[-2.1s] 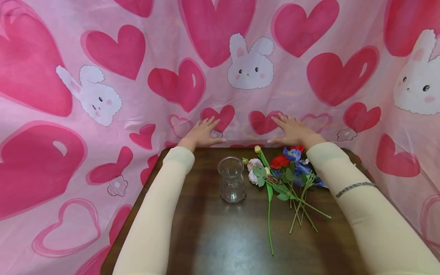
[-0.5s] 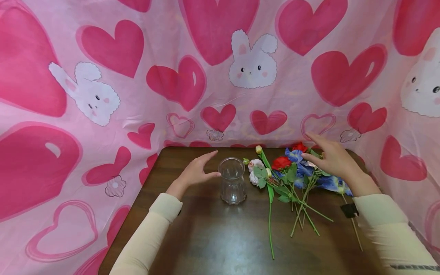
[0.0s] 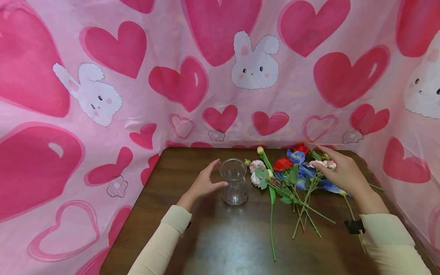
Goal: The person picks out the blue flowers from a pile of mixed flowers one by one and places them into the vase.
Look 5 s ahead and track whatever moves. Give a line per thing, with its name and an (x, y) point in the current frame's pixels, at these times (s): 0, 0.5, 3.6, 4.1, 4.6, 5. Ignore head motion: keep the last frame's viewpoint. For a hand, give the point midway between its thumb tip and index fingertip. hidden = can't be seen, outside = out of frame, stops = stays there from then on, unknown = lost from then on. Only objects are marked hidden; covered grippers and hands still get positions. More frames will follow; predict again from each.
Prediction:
blue iris flower: (340, 190) (340, 190) hidden (353, 172) (345, 156) (331, 146)
left hand: (223, 173) (231, 178) stops
right hand: (318, 155) (336, 167) unknown

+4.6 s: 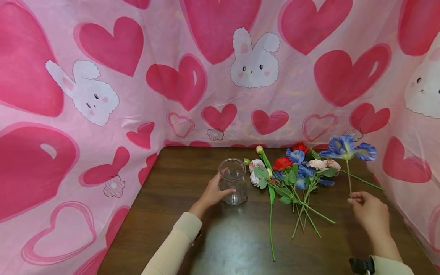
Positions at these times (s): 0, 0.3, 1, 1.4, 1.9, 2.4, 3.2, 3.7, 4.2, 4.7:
blue iris flower: (347, 157) (332, 146) (297, 133) (276, 131) (259, 130) (247, 128) (228, 136) (224, 139) (221, 137) (209, 124)
left hand: (232, 180) (232, 180) (232, 181) (232, 180) (231, 180) (222, 169) (230, 153) (229, 153) (227, 150) (216, 137)
right hand: (354, 199) (337, 190) (300, 176) (280, 174) (265, 172) (253, 170) (239, 178) (236, 181) (236, 179) (248, 172)

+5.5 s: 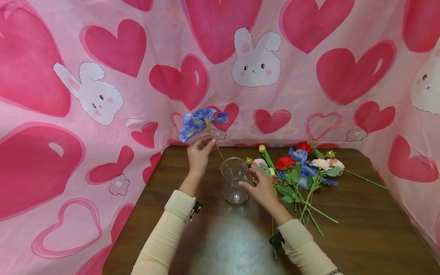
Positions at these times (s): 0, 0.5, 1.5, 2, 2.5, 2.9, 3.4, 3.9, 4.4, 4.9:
blue iris flower: (208, 129) (211, 137) (213, 145) (216, 147) (217, 148) (220, 150) (223, 153) (228, 153) (229, 153) (239, 159)
left hand: (213, 139) (216, 147) (220, 155) (222, 156) (223, 156) (225, 159) (226, 160) (226, 161) (226, 161) (228, 172)

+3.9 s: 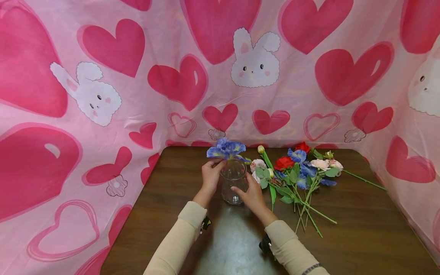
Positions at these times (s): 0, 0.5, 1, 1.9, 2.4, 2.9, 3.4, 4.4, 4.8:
blue iris flower: (228, 154) (228, 154) (239, 159) stops
pale pink flower with bud and long stem: (276, 186) (276, 186) (276, 186) (276, 186) (276, 186) (276, 186) (276, 186) (276, 186) (267, 182)
left hand: (225, 161) (225, 162) (227, 173) (231, 177) stops
right hand: (237, 180) (237, 180) (237, 180) (237, 180) (236, 180) (237, 180) (257, 180) (308, 201) (310, 208)

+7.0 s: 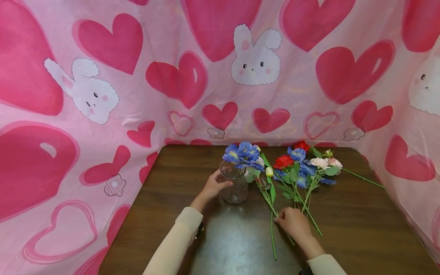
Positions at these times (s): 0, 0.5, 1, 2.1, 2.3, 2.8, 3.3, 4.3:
right hand: (279, 225) (277, 225) (298, 216) (304, 218) (305, 218) (301, 216) (297, 216) (294, 214)

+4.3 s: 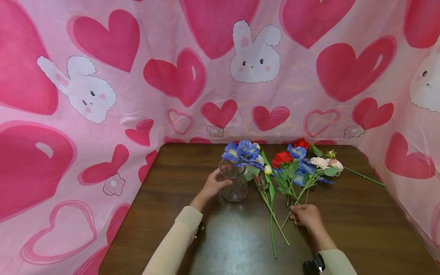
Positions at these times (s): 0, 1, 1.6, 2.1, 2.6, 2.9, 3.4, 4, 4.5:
pale pink two-bloom flower sprig: (317, 175) (316, 174) (320, 172) (336, 171) (354, 173) (361, 177) stops
right hand: (294, 212) (298, 214) (320, 214) (343, 213) (357, 215) (361, 220) (363, 222) (350, 214) (305, 210)

